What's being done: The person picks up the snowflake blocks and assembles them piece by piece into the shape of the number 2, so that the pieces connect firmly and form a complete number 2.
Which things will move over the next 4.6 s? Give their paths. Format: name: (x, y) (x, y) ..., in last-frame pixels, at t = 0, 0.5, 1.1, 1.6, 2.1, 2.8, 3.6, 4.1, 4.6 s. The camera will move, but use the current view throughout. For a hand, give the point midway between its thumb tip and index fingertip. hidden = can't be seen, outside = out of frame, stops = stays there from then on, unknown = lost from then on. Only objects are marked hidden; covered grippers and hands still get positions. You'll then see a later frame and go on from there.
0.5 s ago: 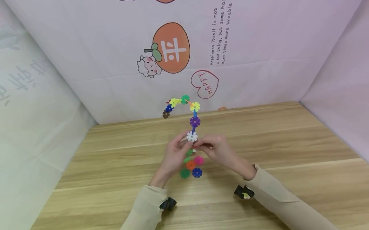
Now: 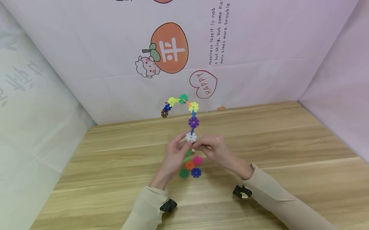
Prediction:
multicolored snowflake block chain: (194, 123) (191, 121) (193, 120) (191, 123) (198, 120) (196, 119) (189, 115) (190, 116) (193, 116)
pink snowflake block: (198, 160) (198, 160) (198, 160) (198, 160) (198, 160) (198, 160) (198, 160) (196, 160) (204, 149)
right hand: (197, 148) (198, 146) (197, 147) (198, 146) (198, 144) (199, 145) (205, 153) (197, 161) (206, 147)

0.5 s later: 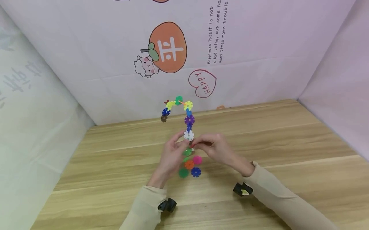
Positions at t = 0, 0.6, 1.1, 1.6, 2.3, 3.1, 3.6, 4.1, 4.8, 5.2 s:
pink snowflake block: (197, 160) (197, 160) (197, 160) (197, 160) (197, 160) (197, 160) (194, 160) (203, 148) (199, 139) (198, 139)
left hand: (191, 135) (193, 136) (192, 134) (195, 137) (198, 137) (194, 137) (194, 138) (196, 139) stops
right hand: (197, 146) (196, 147) (197, 146) (197, 143) (198, 145) (204, 153) (197, 161) (205, 146) (204, 137) (203, 138)

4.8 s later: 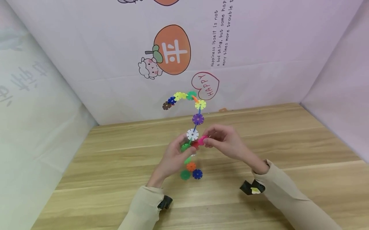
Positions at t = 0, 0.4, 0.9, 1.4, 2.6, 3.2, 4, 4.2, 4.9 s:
multicolored snowflake block chain: (198, 119) (198, 119) (192, 117) (195, 119) (200, 120) (196, 119) (193, 119) (191, 117) (186, 115)
red snowflake block: (195, 144) (195, 145) (194, 143) (195, 144) (195, 145) (194, 144) (192, 143) (190, 141) (186, 139)
pink snowflake block: (202, 140) (201, 140) (201, 139) (200, 141) (200, 143) (200, 142) (199, 141) (196, 141) (191, 138)
left hand: (200, 142) (200, 141) (200, 142) (200, 143) (201, 143) (200, 143) (201, 141) (198, 140) (193, 138)
right hand: (207, 139) (206, 140) (207, 139) (207, 140) (205, 141) (204, 142) (202, 142) (203, 138) (199, 168)

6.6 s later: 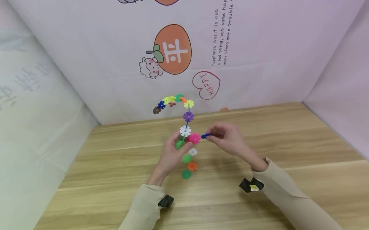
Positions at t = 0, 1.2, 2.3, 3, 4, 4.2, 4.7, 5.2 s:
multicolored snowflake block chain: (189, 116) (195, 120) (188, 117) (183, 114) stops
red snowflake block: (188, 140) (189, 143) (186, 143) (181, 140) stops
pink snowflake block: (195, 139) (195, 142) (193, 141) (189, 137) (183, 136) stops
blue snowflake block: (206, 135) (202, 140) (202, 140) (197, 135) (190, 134) (191, 134) (193, 135) (194, 135)
white snowflake block: (193, 152) (193, 152) (193, 152) (193, 152) (193, 152) (193, 152) (194, 150) (197, 143)
left hand: (196, 138) (197, 141) (198, 140) (193, 137) (188, 135) stops
right hand: (211, 137) (206, 141) (205, 140) (209, 135) (193, 149) (191, 149) (193, 148) (199, 141)

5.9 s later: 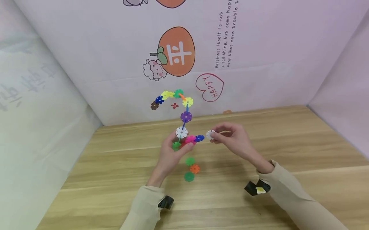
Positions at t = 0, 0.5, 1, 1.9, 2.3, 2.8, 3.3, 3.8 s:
multicolored snowflake block chain: (186, 117) (187, 118) (189, 121) (193, 124) (190, 121) (184, 117) (181, 115) (181, 114)
white snowflake block: (211, 135) (209, 138) (205, 140) (205, 139) (206, 139) (205, 135) stops

